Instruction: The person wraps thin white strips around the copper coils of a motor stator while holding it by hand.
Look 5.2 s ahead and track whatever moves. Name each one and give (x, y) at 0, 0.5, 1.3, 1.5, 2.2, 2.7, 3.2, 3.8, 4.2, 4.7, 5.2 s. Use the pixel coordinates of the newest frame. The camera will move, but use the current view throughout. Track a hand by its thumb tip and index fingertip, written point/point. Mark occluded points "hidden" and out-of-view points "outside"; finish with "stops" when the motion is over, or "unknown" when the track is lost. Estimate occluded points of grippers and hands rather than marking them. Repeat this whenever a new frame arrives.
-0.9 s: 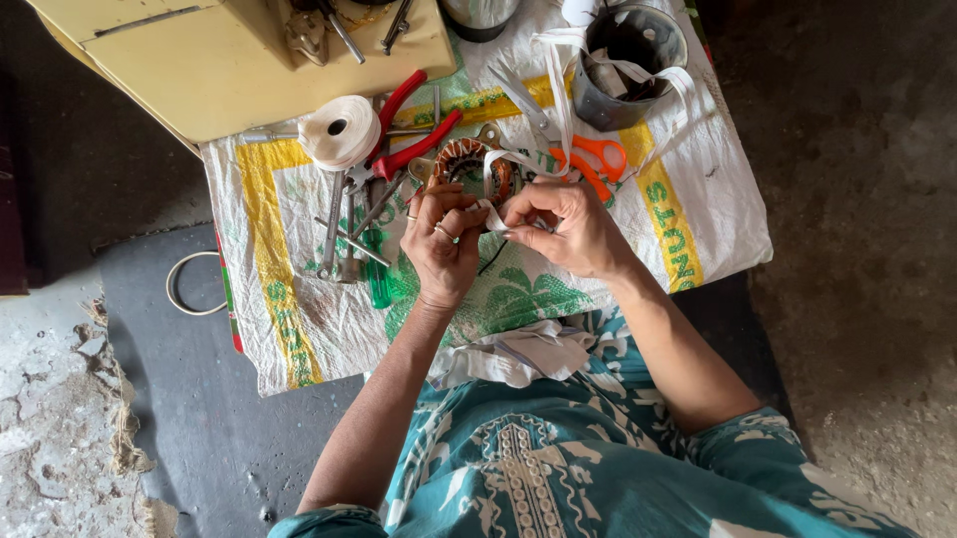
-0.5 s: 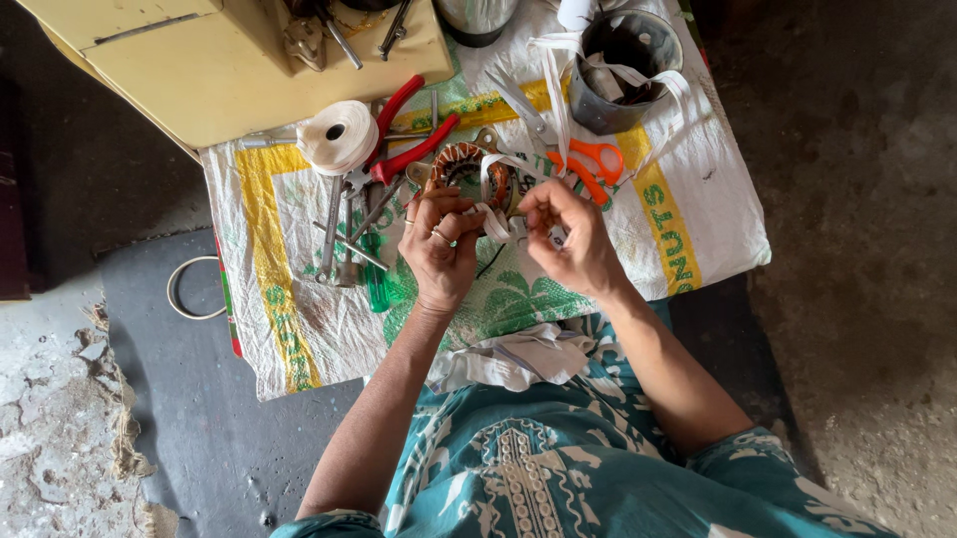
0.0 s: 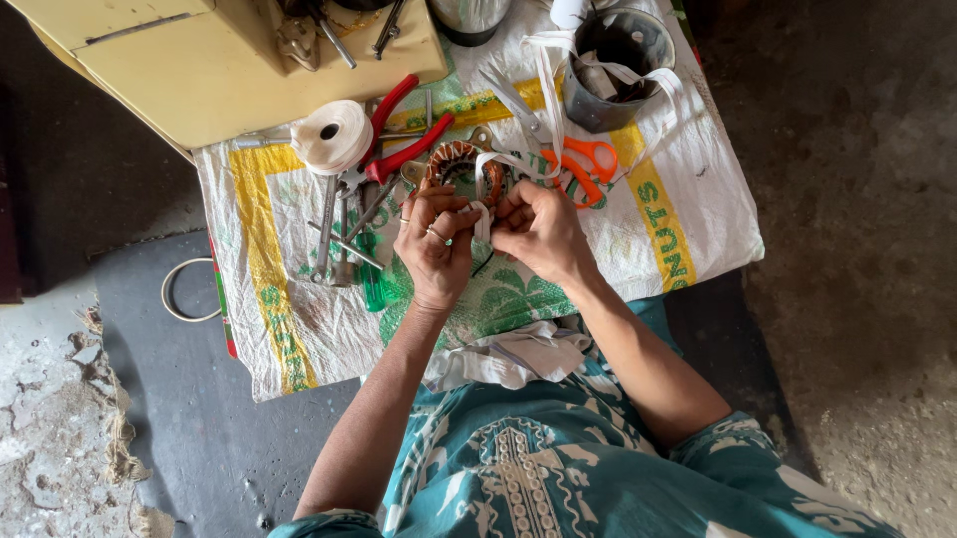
long thin white strip: (481, 179) (481, 181) (483, 214) (487, 213) (474, 176) (476, 177) stops
right hand: (497, 235)/(503, 219) (500, 220)/(499, 219) (490, 169)/(486, 177) (464, 169)/(473, 177) (496, 224)/(503, 209) (489, 222)/(506, 217) (490, 224)/(508, 227) (499, 225)/(513, 222) (498, 235)/(504, 225) (510, 221)/(524, 226) (495, 239)/(507, 244)

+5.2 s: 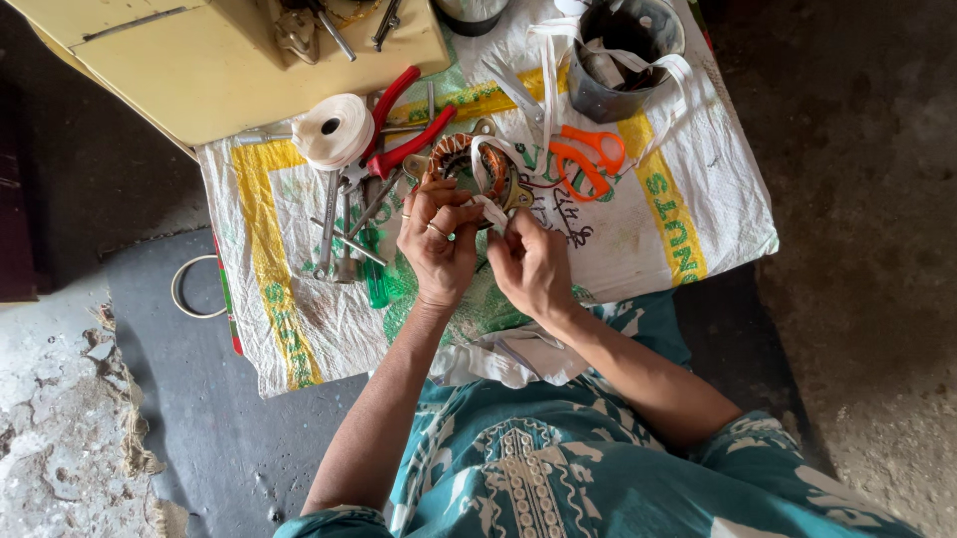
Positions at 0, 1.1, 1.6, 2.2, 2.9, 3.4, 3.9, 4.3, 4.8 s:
long thin white strip: (480, 173) (479, 172) (479, 174) (478, 173) (491, 212) (490, 209) (486, 210) (468, 181) (488, 161)
right hand: (494, 235)/(506, 240) (498, 221)/(513, 222) (513, 234)/(513, 218) (520, 203)/(511, 196) (486, 169)/(474, 178) (485, 161)/(476, 176) (442, 169)/(451, 178) (450, 141)/(446, 151) (533, 148)/(528, 141)

